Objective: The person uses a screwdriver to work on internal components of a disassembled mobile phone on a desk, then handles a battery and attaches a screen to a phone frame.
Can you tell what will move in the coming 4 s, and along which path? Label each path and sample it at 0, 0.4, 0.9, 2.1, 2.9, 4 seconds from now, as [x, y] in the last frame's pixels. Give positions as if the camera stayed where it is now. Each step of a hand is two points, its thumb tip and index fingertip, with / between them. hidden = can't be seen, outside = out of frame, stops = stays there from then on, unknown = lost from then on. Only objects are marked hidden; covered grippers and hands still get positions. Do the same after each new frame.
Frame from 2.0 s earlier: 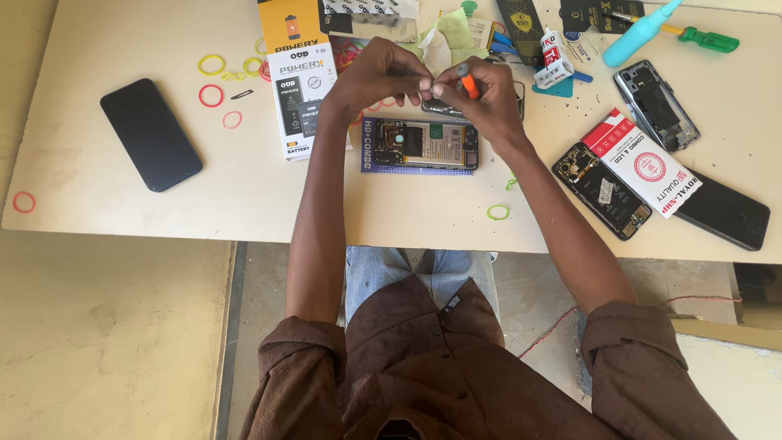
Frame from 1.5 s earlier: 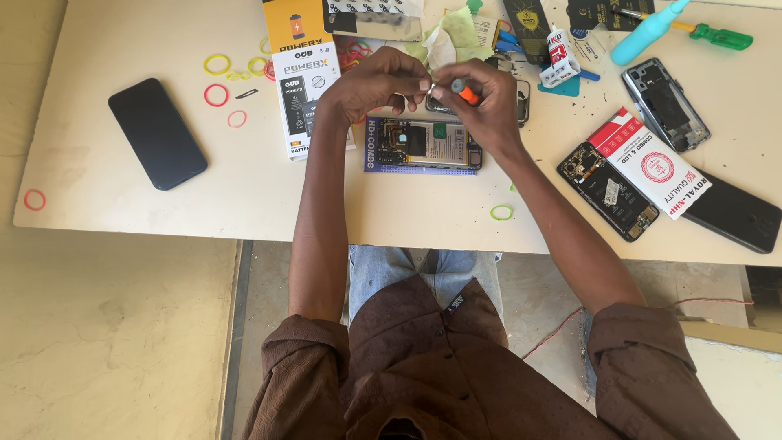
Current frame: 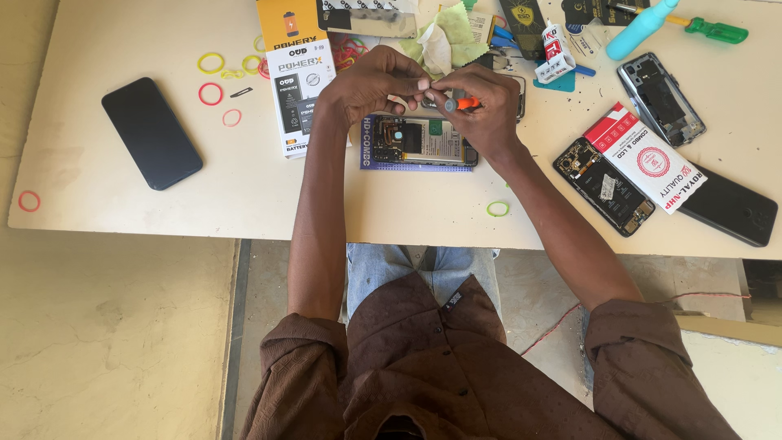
orange precision screwdriver: [464, 104] [462, 107] [456, 105] [422, 102] [425, 92] [431, 114]
left hand: [430, 88]/[429, 91] [427, 89]/[424, 93] [417, 97]/[410, 101] [412, 74]/[408, 78] [397, 122]/[411, 85] [395, 123]/[405, 88]
right hand: [434, 93]/[438, 85] [432, 97]/[435, 90] [427, 108]/[429, 101] [411, 123]/[412, 111] [417, 126]/[420, 105] [424, 124]/[414, 118]

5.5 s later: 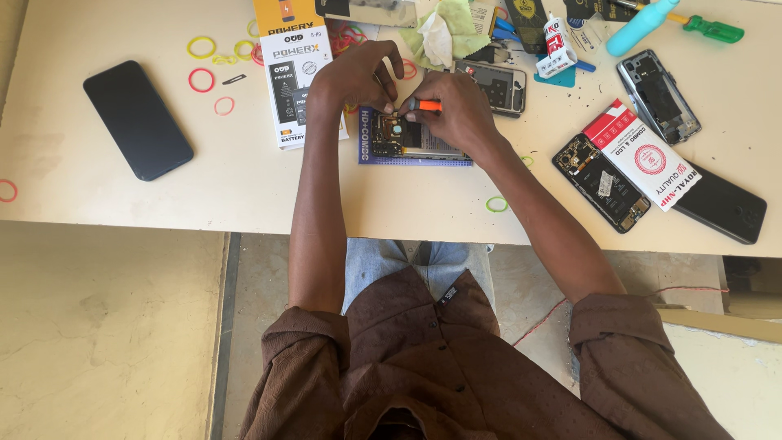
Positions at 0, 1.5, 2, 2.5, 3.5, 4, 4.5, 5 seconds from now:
orange precision screwdriver: [428, 105] [520, 64] [521, 61] [531, 70] [521, 71] [515, 58] [495, 66] [482, 74]
left hand: [385, 113]/[395, 75] [389, 117]/[402, 98] [392, 118]/[407, 105] [408, 123]/[424, 106] [436, 92]/[433, 65] [459, 65]/[460, 64] [451, 44]/[455, 51] [446, 42]/[453, 51]
right hand: [407, 120]/[405, 109] [502, 73]/[512, 77] [511, 68]/[500, 61] [519, 92]/[507, 72] [515, 88]/[521, 78] [479, 64]/[484, 60] [456, 52]/[463, 47] [458, 52]/[463, 45]

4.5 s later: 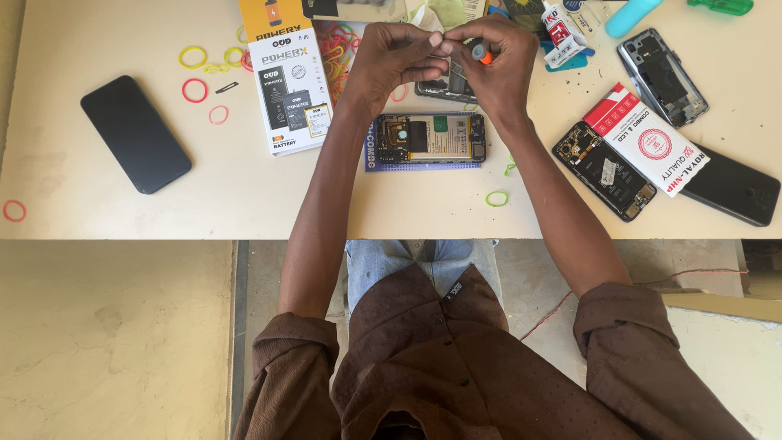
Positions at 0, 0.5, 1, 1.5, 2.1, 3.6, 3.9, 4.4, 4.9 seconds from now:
orange precision screwdriver: [485, 56] [472, 65] [452, 74] [435, 102] [428, 98] [419, 60] [418, 62] stops
left hand: [437, 36]/[443, 43] [432, 35]/[441, 44] [411, 20]/[409, 39] [402, 21]/[399, 32] [405, 22]/[401, 36] [395, 114]/[401, 98] stops
right hand: [444, 44]/[451, 39] [445, 44]/[451, 37] [434, 72]/[433, 65] [413, 123]/[408, 109] [415, 119]/[408, 113] [409, 69]/[412, 54] [406, 73]/[411, 56] [405, 76]/[408, 58] [405, 79]/[409, 65]

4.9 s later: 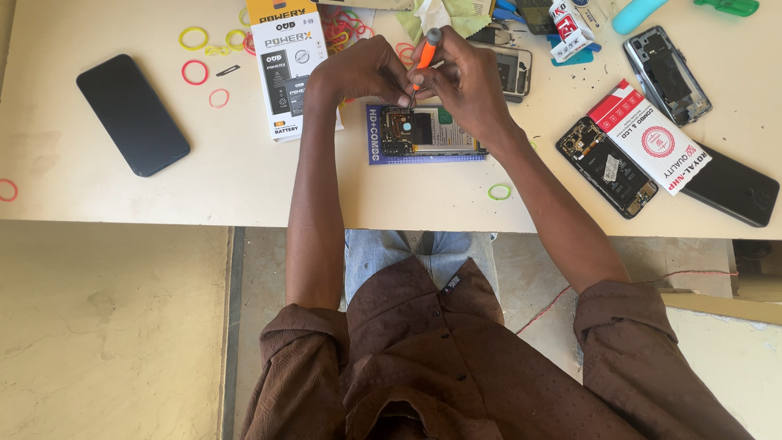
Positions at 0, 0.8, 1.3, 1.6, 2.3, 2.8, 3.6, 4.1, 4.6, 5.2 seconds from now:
orange precision screwdriver: [425, 56] [418, 68] [412, 66] [413, 70] [413, 74] [421, 63] [413, 72] stops
left hand: [402, 109]/[409, 93] [408, 111]/[404, 97] [402, 109]/[407, 78] [405, 110]/[400, 92] [402, 105]/[402, 83] [398, 108]/[408, 94] [397, 105]/[412, 73] [394, 109]/[406, 72] stops
right hand: [415, 69]/[420, 55] [392, 87]/[421, 59] [398, 83]/[394, 43] [398, 86]/[393, 35] [407, 94]/[390, 42] [414, 90]/[403, 26] [406, 92]/[391, 39] [406, 91]/[391, 30] [402, 89]/[394, 33] [401, 88]/[390, 39]

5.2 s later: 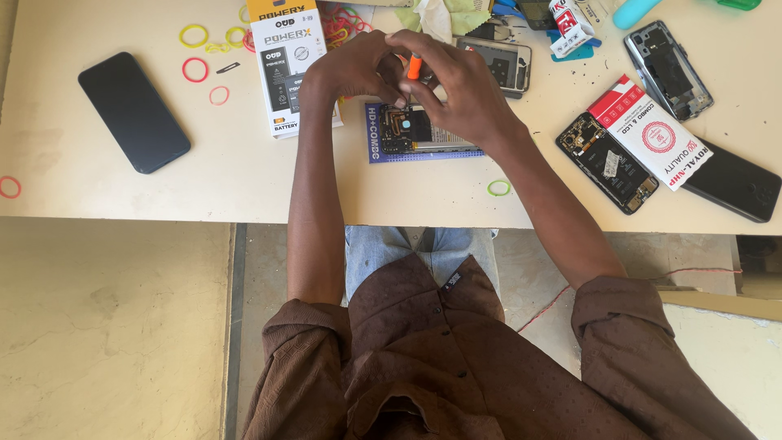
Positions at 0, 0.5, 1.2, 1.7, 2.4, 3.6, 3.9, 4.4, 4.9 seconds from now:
orange precision screwdriver: [414, 68] [415, 69] [421, 59] [427, 55] [427, 52] [423, 59] [423, 59] [428, 55] [429, 54]
right hand: [403, 86]/[393, 37] [402, 90]/[395, 40] [408, 78]/[404, 29] [404, 73]/[413, 21] [410, 73]/[412, 19] [413, 79]/[405, 23] [408, 81]/[405, 24] [402, 80]/[412, 20] [406, 79]/[416, 19]

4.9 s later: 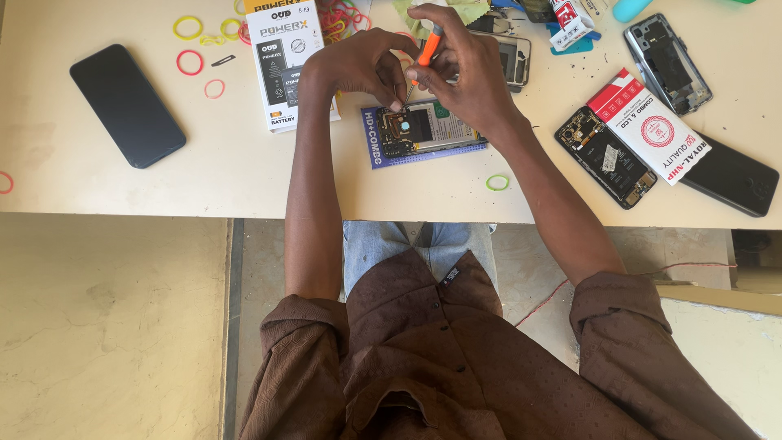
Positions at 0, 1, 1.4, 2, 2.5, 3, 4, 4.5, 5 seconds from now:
orange precision screwdriver: [429, 49] [428, 94] [422, 95] [451, 62] [455, 62] [458, 66] [438, 100] [428, 100] [424, 103]
left hand: [394, 113]/[419, 66] [388, 104]/[413, 63] [393, 97]/[423, 57] [414, 84]/[431, 44] [417, 74]/[420, 35] [416, 77]/[421, 41] [411, 58]/[409, 39] [415, 76]/[415, 67] [409, 85]/[416, 67]
right hand: [405, 74]/[415, 13] [412, 115]/[415, 98] [423, 105]/[410, 91] [429, 74]/[439, 63] [425, 76]/[437, 64] [428, 73]/[432, 65] [427, 106]/[420, 105] stops

